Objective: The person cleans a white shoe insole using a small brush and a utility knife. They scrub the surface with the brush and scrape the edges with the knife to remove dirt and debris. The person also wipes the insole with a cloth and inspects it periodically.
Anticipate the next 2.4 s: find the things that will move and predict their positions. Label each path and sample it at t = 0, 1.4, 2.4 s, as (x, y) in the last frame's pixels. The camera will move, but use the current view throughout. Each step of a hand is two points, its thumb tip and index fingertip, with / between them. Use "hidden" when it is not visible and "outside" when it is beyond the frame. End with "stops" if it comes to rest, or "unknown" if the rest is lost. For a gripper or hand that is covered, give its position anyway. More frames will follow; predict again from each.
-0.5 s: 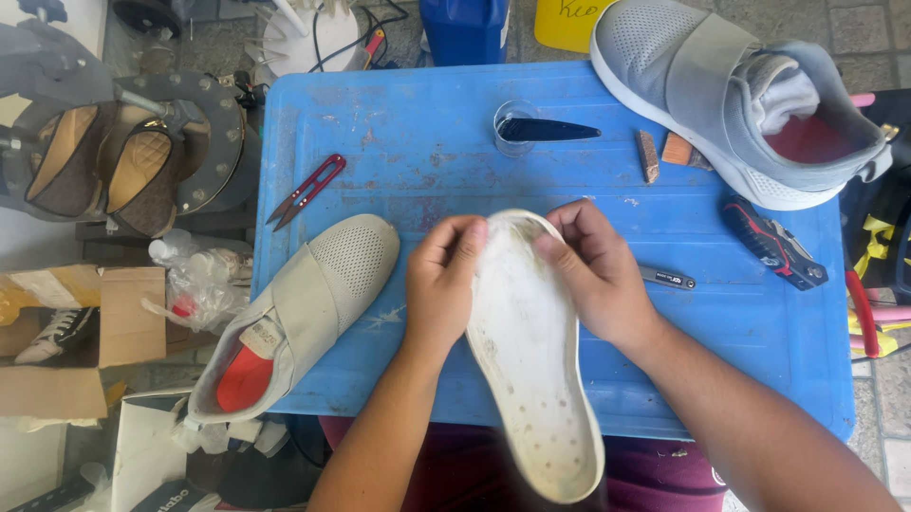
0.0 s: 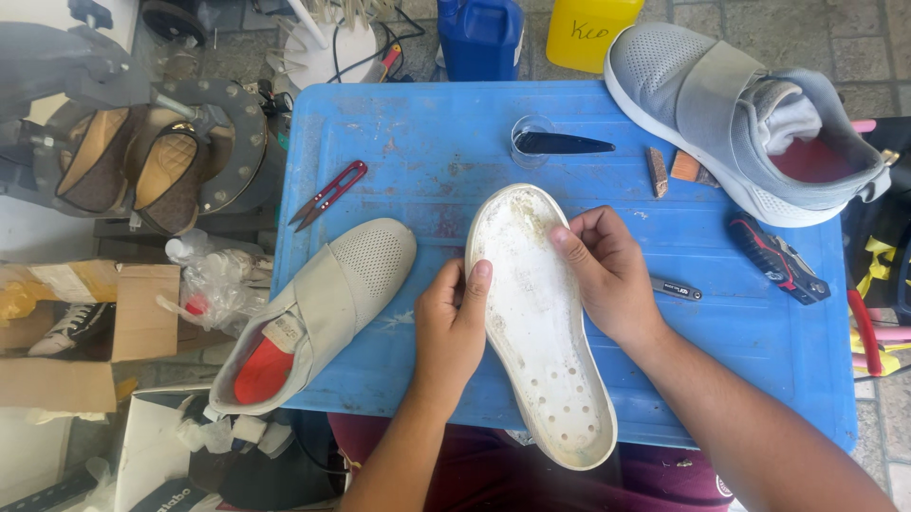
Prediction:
white shoe insole: (538, 324) (532, 321) (527, 305)
slim utility knife: (672, 289) (673, 253) (609, 251)
left hand: (486, 261)/(490, 275) (522, 309)/(501, 235) (521, 291)/(542, 206)
right hand: (561, 234)/(560, 239) (666, 277)/(678, 254) (616, 280)/(610, 251)

